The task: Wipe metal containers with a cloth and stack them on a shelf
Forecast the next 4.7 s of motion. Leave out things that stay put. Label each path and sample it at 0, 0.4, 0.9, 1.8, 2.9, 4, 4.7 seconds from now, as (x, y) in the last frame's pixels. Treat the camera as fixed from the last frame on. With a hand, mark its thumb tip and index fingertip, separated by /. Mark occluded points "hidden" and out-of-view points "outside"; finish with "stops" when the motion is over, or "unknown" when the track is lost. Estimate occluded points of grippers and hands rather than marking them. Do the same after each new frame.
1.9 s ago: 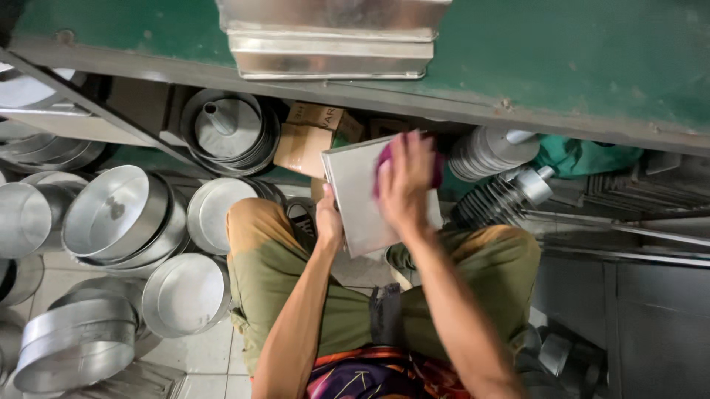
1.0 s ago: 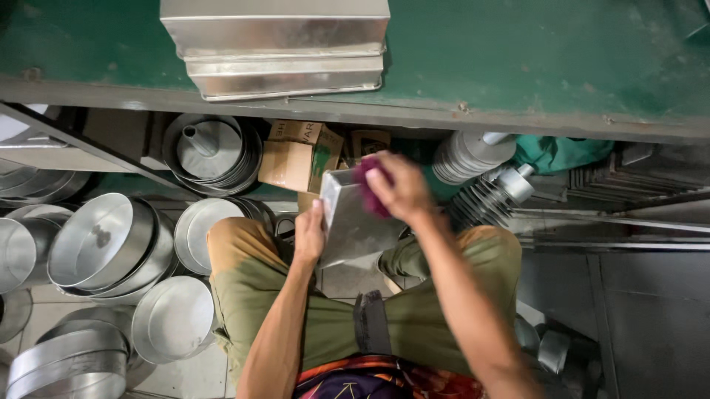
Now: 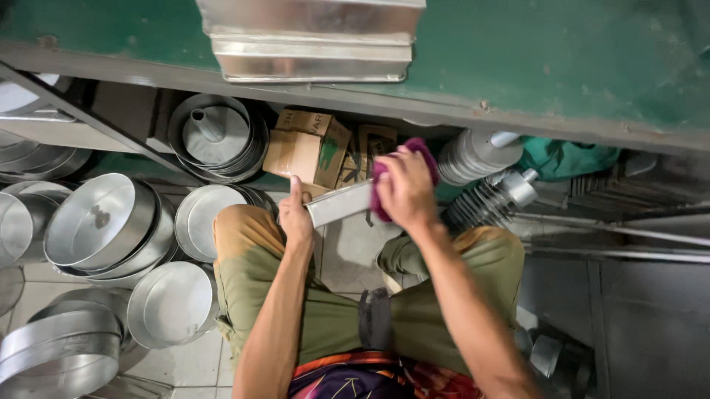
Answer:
square metal baking pan: (355, 198) (376, 205) (377, 206) (408, 194) (361, 204) (363, 214) (411, 198)
purple cloth: (402, 177) (356, 212) (356, 208) (414, 194) (411, 186) (393, 204) (393, 205)
left hand: (292, 182)/(307, 218) (325, 183)/(336, 217) (325, 184)/(337, 216) (344, 194)/(364, 191) (305, 187)/(307, 221) (319, 195)/(318, 222) (359, 205)/(369, 198)
right hand: (385, 179)/(380, 167) (335, 209)/(333, 194) (330, 211)/(327, 198) (388, 185)/(395, 189) (394, 190)/(395, 178) (360, 201)/(361, 192) (368, 195)/(376, 198)

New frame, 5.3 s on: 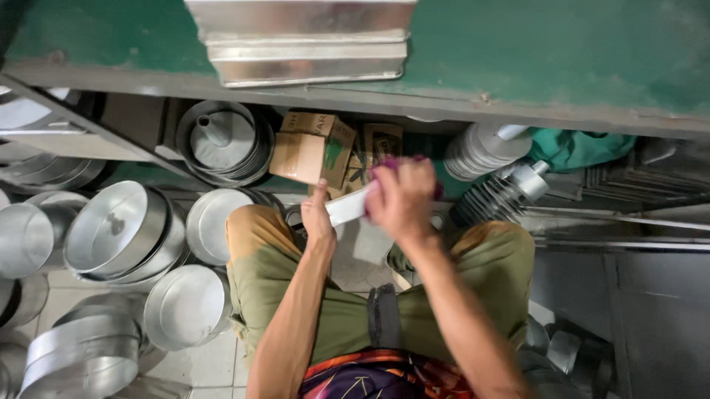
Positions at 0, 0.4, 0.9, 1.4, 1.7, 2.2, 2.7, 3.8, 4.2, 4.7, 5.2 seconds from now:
square metal baking pan: (372, 199) (365, 203) (367, 207) (385, 215) (364, 207) (416, 199) (369, 204) (370, 206) (375, 211) (380, 191) (394, 194)
purple cloth: (402, 183) (410, 178) (401, 193) (368, 205) (420, 187) (406, 199) (409, 192) (407, 193) (438, 196) (460, 180) (363, 182)
left hand: (327, 184)/(328, 212) (319, 191)/(326, 208) (324, 191)/(319, 217) (340, 193)/(336, 216) (315, 191)/(308, 218) (365, 205)/(374, 206) (317, 190)/(321, 216) (319, 190)/(322, 213) (309, 183)/(328, 190) (325, 188)/(346, 202) (340, 192)/(354, 193)
right hand: (373, 188)/(378, 179) (403, 177)/(397, 169) (381, 194)/(382, 188) (339, 224)/(341, 212) (419, 194)/(409, 190) (383, 197)/(390, 200) (399, 196)/(401, 182) (389, 194)/(390, 191) (433, 191)/(423, 210) (474, 181)/(465, 177) (330, 217)/(331, 191)

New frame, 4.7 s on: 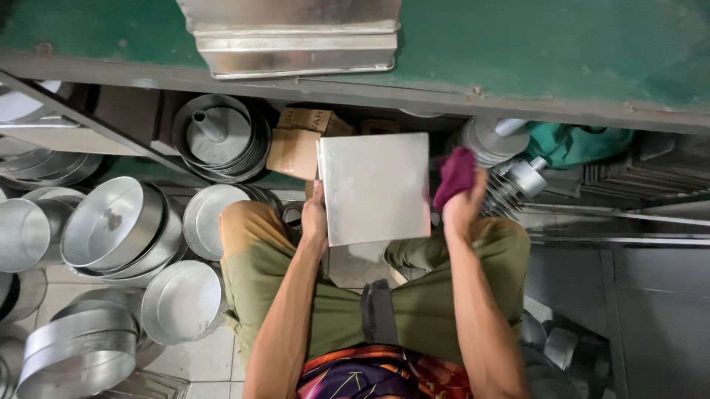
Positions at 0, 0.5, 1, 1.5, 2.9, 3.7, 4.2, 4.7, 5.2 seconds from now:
square metal baking pan: (375, 188) (390, 191) (381, 190) (387, 199) (368, 176) (381, 186) (377, 185) (375, 182) (369, 180)
purple cloth: (455, 177) (358, 179) (369, 178) (381, 169) (366, 206) (357, 198) (351, 189) (343, 180) (401, 154)
left hand: (320, 185)/(341, 199) (336, 190)/(350, 191) (326, 184)/(348, 196) (332, 192)/(350, 206) (314, 189)/(336, 201) (328, 197)/(344, 206) (318, 183)/(337, 191) (312, 185)/(335, 188) (313, 189)/(334, 201)
right hand: (469, 178)/(460, 175) (325, 214)/(326, 188) (335, 207)/(337, 181) (358, 200)/(357, 178) (356, 240)/(342, 225) (348, 232)/(326, 209) (339, 231)/(332, 202) (332, 224)/(320, 202) (396, 159)/(414, 131)

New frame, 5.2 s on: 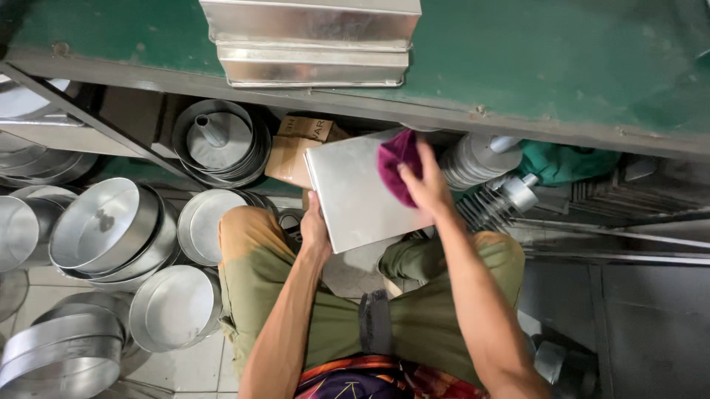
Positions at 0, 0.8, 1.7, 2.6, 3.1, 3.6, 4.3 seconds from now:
square metal baking pan: (368, 191) (368, 197) (368, 199) (370, 198) (359, 184) (340, 168) (332, 176)
purple cloth: (401, 166) (410, 197) (403, 191) (331, 191) (350, 185) (348, 215) (362, 208)
left hand: (313, 197)/(332, 210) (318, 188)/(341, 204) (316, 190)/(342, 206) (303, 183)/(328, 184) (309, 178)/(340, 167) (302, 185)/(325, 176) (293, 208)/(309, 203)
right hand: (396, 170)/(414, 144) (391, 200)/(404, 188) (390, 198)/(410, 187) (327, 234)/(316, 202) (350, 228)/(339, 192) (358, 251)/(345, 238) (348, 238)/(362, 206)

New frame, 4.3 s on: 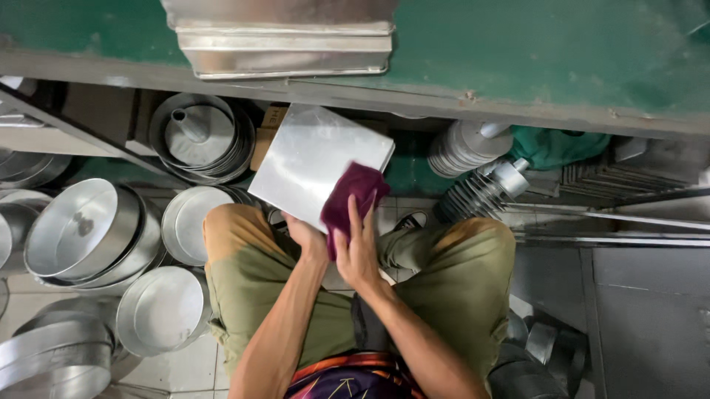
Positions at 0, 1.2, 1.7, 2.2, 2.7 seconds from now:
square metal baking pan: (321, 168) (360, 187) (370, 169) (378, 204) (377, 201)
purple cloth: (353, 202) (431, 215) (360, 211) (396, 156) (334, 171)
left hand: (281, 204)/(298, 197) (301, 183)/(320, 184) (324, 187)/(306, 181) (338, 199)/(308, 161) (334, 202)/(304, 159)
right hand: (339, 234)/(352, 200) (433, 189)/(413, 194) (355, 232)/(358, 230) (383, 186)/(396, 161) (330, 206)/(321, 176)

